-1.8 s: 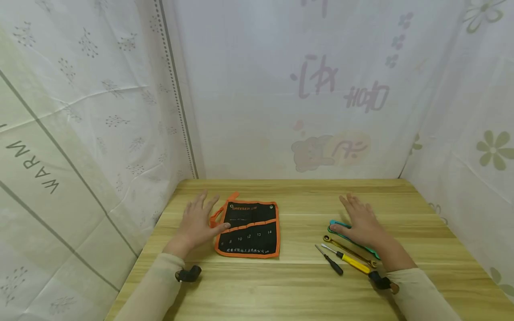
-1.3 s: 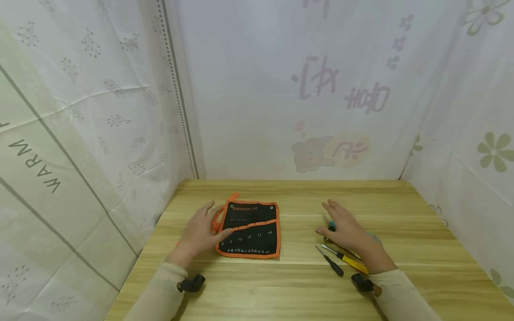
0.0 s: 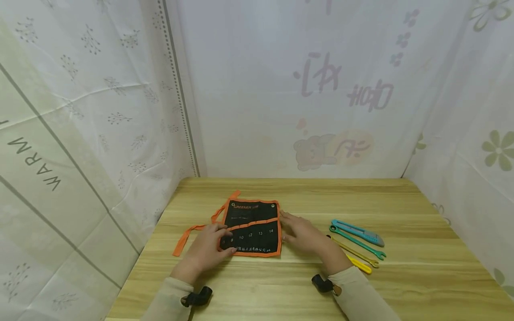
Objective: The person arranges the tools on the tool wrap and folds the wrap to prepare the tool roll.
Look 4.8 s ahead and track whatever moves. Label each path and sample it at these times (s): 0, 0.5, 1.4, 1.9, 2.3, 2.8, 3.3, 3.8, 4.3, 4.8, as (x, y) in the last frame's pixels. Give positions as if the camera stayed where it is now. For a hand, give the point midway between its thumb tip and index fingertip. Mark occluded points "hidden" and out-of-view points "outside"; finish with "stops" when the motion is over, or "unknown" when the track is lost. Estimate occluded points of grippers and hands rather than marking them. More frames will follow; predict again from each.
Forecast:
black tool wrap with orange trim: (252, 228) (253, 229) (256, 232) (257, 233) (258, 233) (258, 235) (258, 241) (259, 246) (262, 248) (263, 249)
left hand: (228, 243) (227, 244) (230, 243) (230, 242) (236, 253) (231, 248) (228, 245) (230, 246) (236, 257) (238, 258)
right hand: (273, 229) (272, 237) (276, 253) (278, 250) (282, 242) (281, 251) (278, 270) (277, 258) (281, 258) (280, 264)

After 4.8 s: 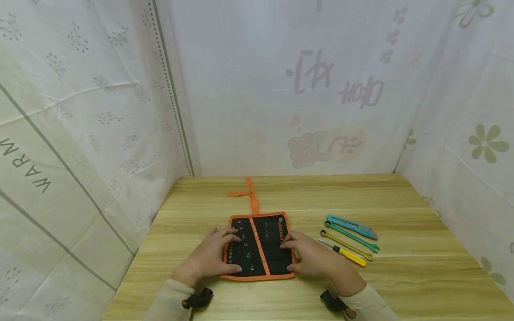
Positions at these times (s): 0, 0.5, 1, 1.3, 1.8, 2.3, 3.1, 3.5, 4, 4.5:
left hand: (235, 256) (235, 257) (236, 252) (243, 251) (254, 264) (257, 271) stops
right hand: (277, 261) (277, 261) (277, 259) (287, 245) (307, 232) (330, 222) (356, 220) (360, 225) (356, 229) (356, 232)

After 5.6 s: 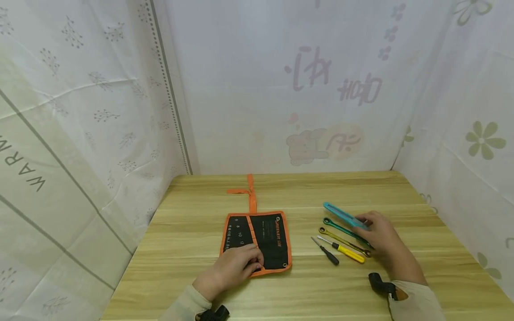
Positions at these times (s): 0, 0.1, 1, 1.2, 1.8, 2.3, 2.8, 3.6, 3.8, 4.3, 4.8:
light blue utility knife: (347, 217) (344, 217) (312, 228) (307, 232) (297, 245) (294, 253) (287, 258) (280, 263) stops
right hand: (349, 225) (346, 224) (316, 233) (312, 237) (302, 247) (296, 253) (288, 258) (279, 264) (278, 265) (286, 263) (285, 264)

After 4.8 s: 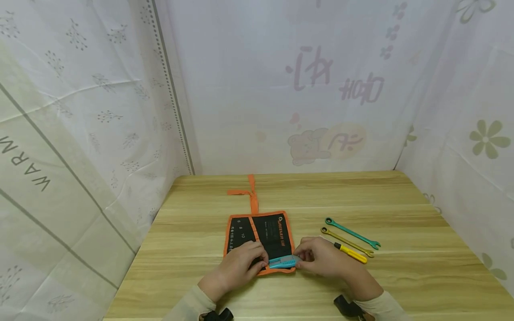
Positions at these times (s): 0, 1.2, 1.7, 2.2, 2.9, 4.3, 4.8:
left hand: (262, 266) (263, 267) (263, 267) (263, 267) (263, 268) (257, 256) (257, 256)
right hand: (287, 264) (277, 268) (273, 270) (273, 269) (277, 264) (341, 227) (359, 230)

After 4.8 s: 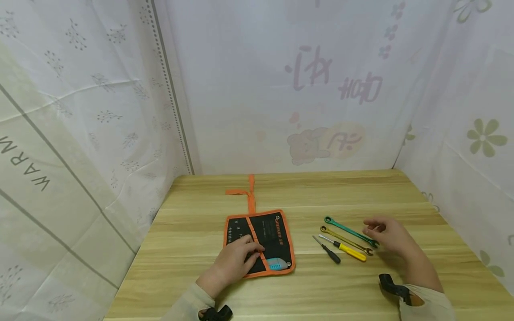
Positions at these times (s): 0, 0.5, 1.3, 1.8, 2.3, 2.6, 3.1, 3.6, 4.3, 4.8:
green ratchet wrench: (352, 232) (351, 232) (350, 229) (350, 228) (350, 228) (349, 227) (344, 223) (333, 226) (313, 229) (301, 236)
right hand: (358, 229) (356, 239) (358, 237) (356, 235) (355, 234) (353, 232) (347, 227) (335, 229) (317, 233) (306, 238)

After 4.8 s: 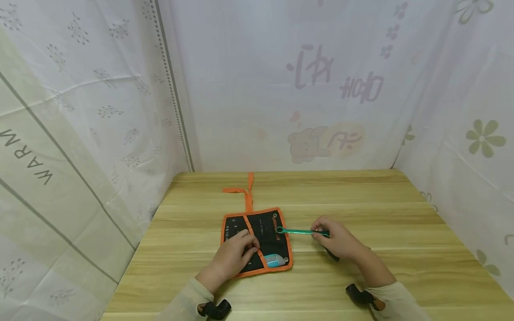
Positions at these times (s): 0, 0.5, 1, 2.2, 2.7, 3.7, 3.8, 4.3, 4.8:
green ratchet wrench: (303, 232) (292, 241) (287, 243) (278, 248) (279, 250) (279, 249) (279, 249) (276, 249) (274, 249)
right hand: (305, 235) (295, 242) (289, 244) (279, 250) (289, 253) (294, 251) (293, 251) (288, 251) (284, 250)

